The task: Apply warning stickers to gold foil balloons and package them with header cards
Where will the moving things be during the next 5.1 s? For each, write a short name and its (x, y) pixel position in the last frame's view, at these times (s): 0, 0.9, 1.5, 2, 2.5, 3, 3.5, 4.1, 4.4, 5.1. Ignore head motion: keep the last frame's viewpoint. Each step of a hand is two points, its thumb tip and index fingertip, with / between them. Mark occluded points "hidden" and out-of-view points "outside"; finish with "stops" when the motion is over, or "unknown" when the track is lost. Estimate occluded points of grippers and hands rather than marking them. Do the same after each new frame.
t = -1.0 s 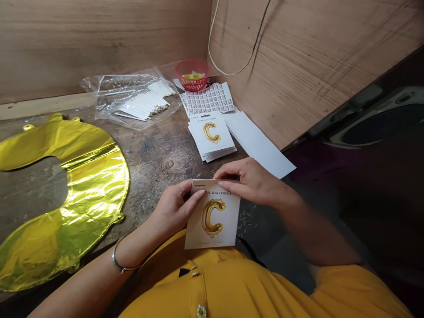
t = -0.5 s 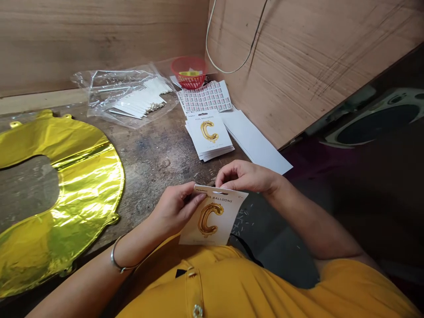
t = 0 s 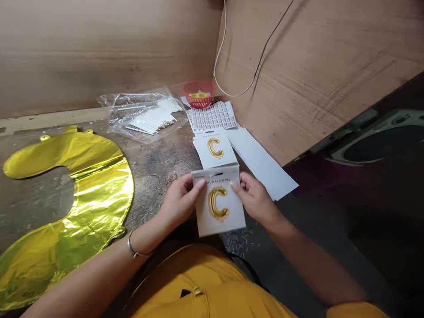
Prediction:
white header card with gold C print: (219, 201) (219, 152) (215, 148) stops
white header card with gold C print: (262, 163) (262, 163) (259, 159) (220, 188) (210, 195) (227, 237) (208, 225) (208, 234) (209, 237) (218, 212)
left hand: (205, 176)/(204, 178) (215, 158)/(214, 146) (231, 153)/(227, 141) (210, 185)/(210, 183) (195, 192)/(197, 183) (192, 201)/(197, 200) (200, 196)/(196, 204) (204, 206)/(206, 205) (203, 210)/(208, 210) (205, 184)/(201, 188)
right hand: (233, 177)/(231, 178) (248, 164)/(255, 151) (271, 155)/(271, 143) (230, 181)/(228, 183) (221, 186)/(217, 184) (219, 186)/(213, 182) (213, 197)/(219, 199) (215, 202)/(212, 206) (216, 207)/(216, 208) (234, 185)/(230, 181)

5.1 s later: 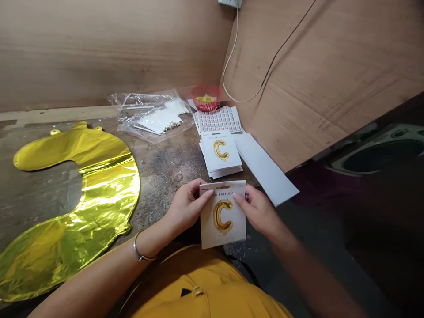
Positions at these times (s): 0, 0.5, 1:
white header card with gold C print: (223, 215) (222, 156) (221, 155)
left hand: (212, 187)/(208, 190) (218, 159)/(218, 147) (193, 169)/(194, 156)
right hand: (240, 188)/(236, 185) (222, 141)/(225, 137) (217, 150)/(218, 142)

